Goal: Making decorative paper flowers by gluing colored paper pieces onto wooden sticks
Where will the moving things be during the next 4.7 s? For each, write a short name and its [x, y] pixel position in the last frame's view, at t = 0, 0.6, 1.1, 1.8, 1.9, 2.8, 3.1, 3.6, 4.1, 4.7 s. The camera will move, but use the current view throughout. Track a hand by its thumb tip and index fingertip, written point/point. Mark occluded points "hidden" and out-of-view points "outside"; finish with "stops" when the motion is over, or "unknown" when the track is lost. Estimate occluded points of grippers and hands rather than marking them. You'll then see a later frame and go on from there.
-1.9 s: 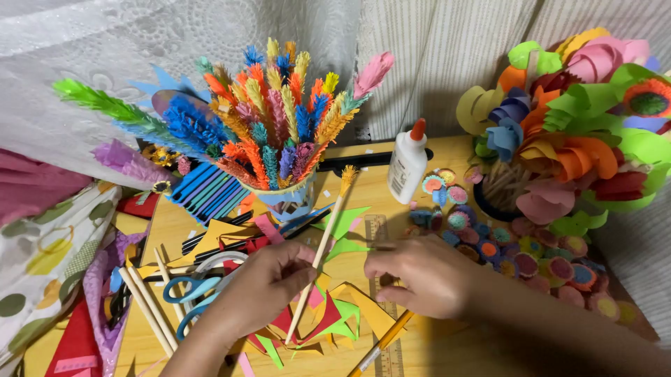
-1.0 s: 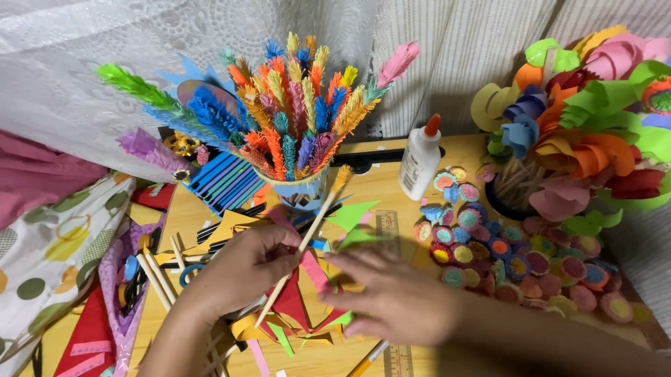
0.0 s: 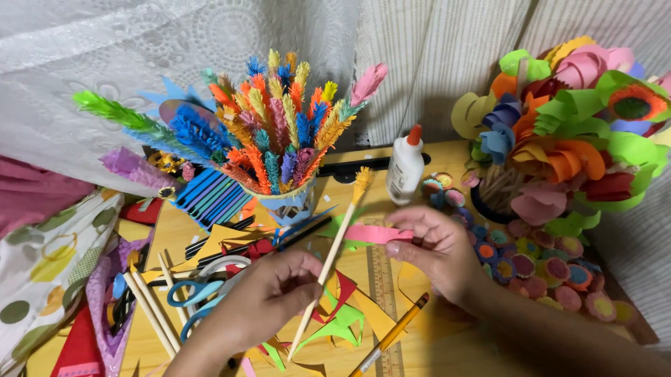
wooden stick with orange fringed paper tip: [328, 264] [333, 277] [342, 292] [342, 292] [342, 292] [342, 292] [353, 286] [389, 287] [384, 288] [395, 280]
pink fringed paper strip: [372, 235] [381, 234] [353, 281] [332, 262] [321, 266] [314, 257] [316, 253] hidden hidden [323, 306]
white glue bottle with orange cap: [405, 168] [405, 168] [405, 168] [405, 168] [405, 168] [405, 168] [405, 168] [405, 168] [406, 158] [401, 149]
left hand: [320, 289]/[324, 287] [327, 294]/[336, 279] [344, 296]/[346, 295] [338, 273]/[340, 277] [325, 273]/[328, 270] [339, 277]/[341, 276] [350, 279]/[340, 298] [397, 253]/[380, 246] [401, 194]/[408, 178] [406, 156]/[400, 144]
right hand: [388, 250]/[386, 224] [392, 251]/[395, 234] [401, 274]/[400, 286] [364, 334]/[369, 327] [366, 358]/[367, 350] [395, 253]/[395, 242] [385, 266]/[384, 253] [379, 273]/[388, 267] [377, 277]/[388, 271] [390, 259]/[394, 244]

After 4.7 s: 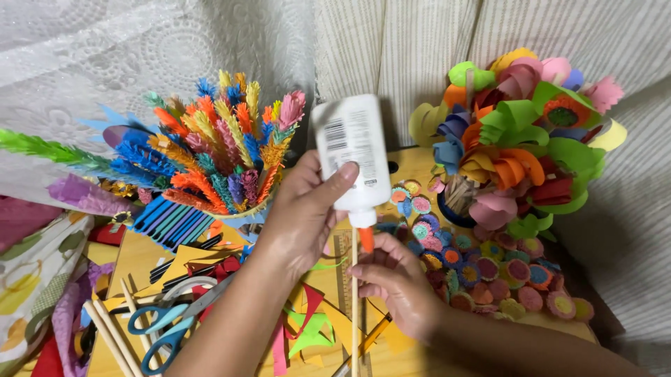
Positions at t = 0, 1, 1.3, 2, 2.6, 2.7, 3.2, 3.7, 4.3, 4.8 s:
wooden stick with orange fringed paper tip: [354, 293] [381, 282] stops
white glue bottle with orange cap: [353, 162] [351, 154] [347, 154] [339, 155] stops
left hand: [353, 171]/[350, 158] [371, 182]/[355, 140] [365, 180]/[355, 148] [358, 179]/[353, 155] [358, 179]/[352, 156] [358, 180]/[351, 154] [360, 183]/[350, 157] stops
right hand: [352, 272]/[356, 256] [374, 254]/[370, 223] [377, 254]/[372, 223] [378, 255]/[372, 224] [378, 255]/[370, 224] [379, 256]/[371, 225] [379, 256]/[372, 226] [380, 252]/[373, 222] [383, 255]/[372, 228] [383, 255]/[369, 227]

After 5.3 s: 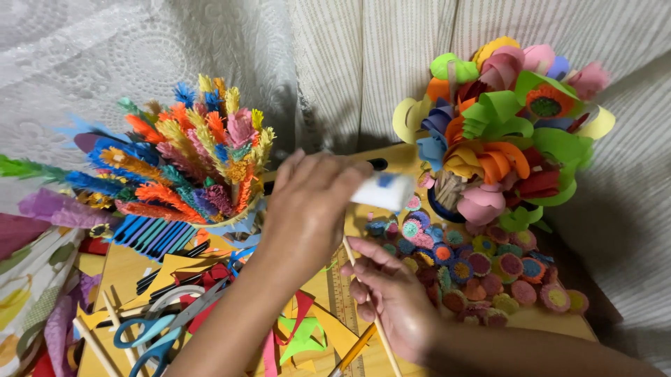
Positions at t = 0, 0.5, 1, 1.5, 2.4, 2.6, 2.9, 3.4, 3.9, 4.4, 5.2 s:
wooden stick with orange fringed paper tip: [366, 295] [361, 302] [362, 302] [363, 305] [365, 304] [364, 304] [364, 302] [362, 300] [356, 302] [342, 301] [336, 303]
pink fringed paper strip: [269, 348] [269, 348] [269, 348] [269, 348] [269, 348] [253, 343] [256, 322] [287, 307] [266, 298] [256, 290] [245, 293]
white glue bottle with orange cap: [369, 188] [348, 153] [364, 167] [364, 180] stops
left hand: [352, 200]/[368, 173] [350, 197]/[349, 187] [374, 202]/[388, 178] [313, 250]/[289, 266] [285, 272]/[254, 306] [283, 293]/[248, 311] [286, 278]/[268, 304] [315, 298]/[302, 298] [298, 293]/[299, 274] [294, 282]/[287, 293] [295, 285]/[286, 296]
right hand: [356, 270]/[348, 240] [347, 280]/[341, 251] [347, 278]/[344, 255] [347, 279]/[338, 248] [348, 276]/[339, 243] [348, 276]/[339, 243] [348, 275]/[340, 244] [351, 282]/[337, 246] [346, 288]/[334, 256] [337, 300]/[327, 263] [337, 308]/[318, 280]

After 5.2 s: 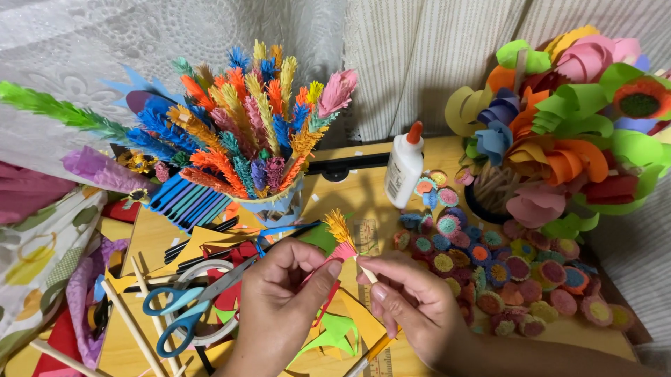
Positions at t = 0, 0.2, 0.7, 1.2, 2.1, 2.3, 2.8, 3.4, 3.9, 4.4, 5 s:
left hand: [337, 264]/[327, 274] [336, 264]/[328, 276] [344, 265]/[345, 271] [344, 265]/[343, 271] [343, 267]/[336, 275] [343, 266]/[335, 278] [345, 267]/[339, 282] [344, 268]/[338, 280] [350, 273]/[341, 284] stops

